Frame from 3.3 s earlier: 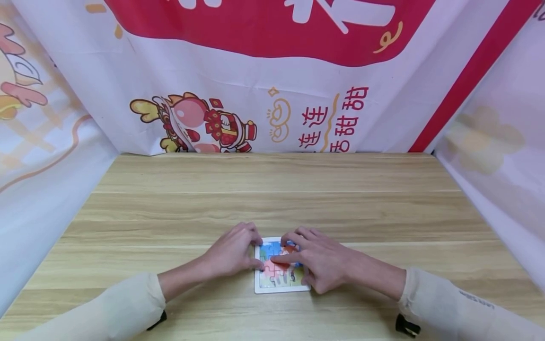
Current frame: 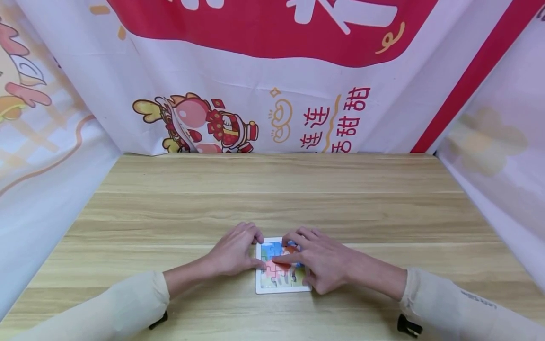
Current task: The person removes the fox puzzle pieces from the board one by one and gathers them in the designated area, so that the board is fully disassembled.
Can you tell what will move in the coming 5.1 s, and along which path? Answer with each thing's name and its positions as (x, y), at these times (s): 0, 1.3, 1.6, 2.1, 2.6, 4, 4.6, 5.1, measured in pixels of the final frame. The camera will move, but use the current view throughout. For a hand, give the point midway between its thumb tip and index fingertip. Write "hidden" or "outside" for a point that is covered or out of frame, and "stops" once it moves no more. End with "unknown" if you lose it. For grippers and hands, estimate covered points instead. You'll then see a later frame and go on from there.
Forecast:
blue and green puzzle piece: (267, 249) (267, 249) (268, 249) (269, 247) (269, 244) (254, 212) (251, 194) (250, 189)
left hand: (260, 255) (261, 254) (262, 248) (263, 243) (262, 238) (247, 205) (245, 189) (244, 183)

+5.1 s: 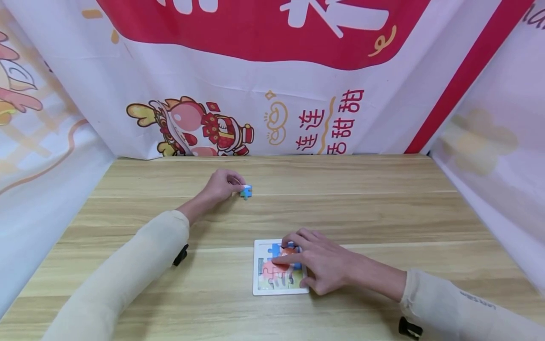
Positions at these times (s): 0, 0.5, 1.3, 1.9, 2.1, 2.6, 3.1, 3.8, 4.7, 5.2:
left hand: (240, 186) (240, 187) (243, 190) (259, 218) (262, 227) (267, 247) stops
right hand: (281, 269) (281, 269) (281, 269) (284, 270) (285, 271) (288, 276) (287, 282) stops

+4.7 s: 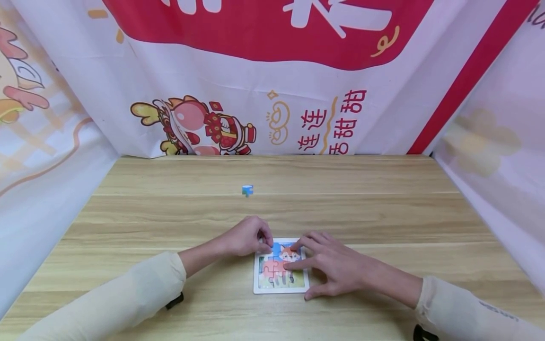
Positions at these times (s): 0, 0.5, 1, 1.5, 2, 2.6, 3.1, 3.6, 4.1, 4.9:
blue and orange puzzle piece: (279, 249) (279, 249) (279, 249) (279, 249) (279, 249) (279, 248) (280, 246) (281, 233) (280, 218) (275, 198)
left hand: (268, 248) (267, 248) (267, 246) (269, 246) (268, 247) (269, 244) (269, 242) (272, 229) (271, 214) (266, 193)

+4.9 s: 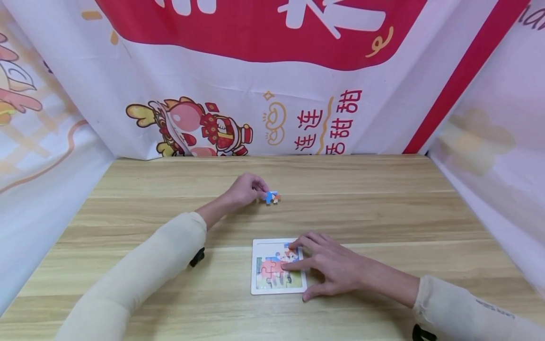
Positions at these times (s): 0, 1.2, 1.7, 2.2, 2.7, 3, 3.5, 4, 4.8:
left hand: (263, 194) (262, 188) (262, 188) (262, 187) (264, 190) (264, 203) (264, 222) (266, 241) (272, 261)
right hand: (286, 281) (286, 282) (286, 282) (287, 282) (287, 283) (286, 281) (284, 270) (286, 259) (282, 249)

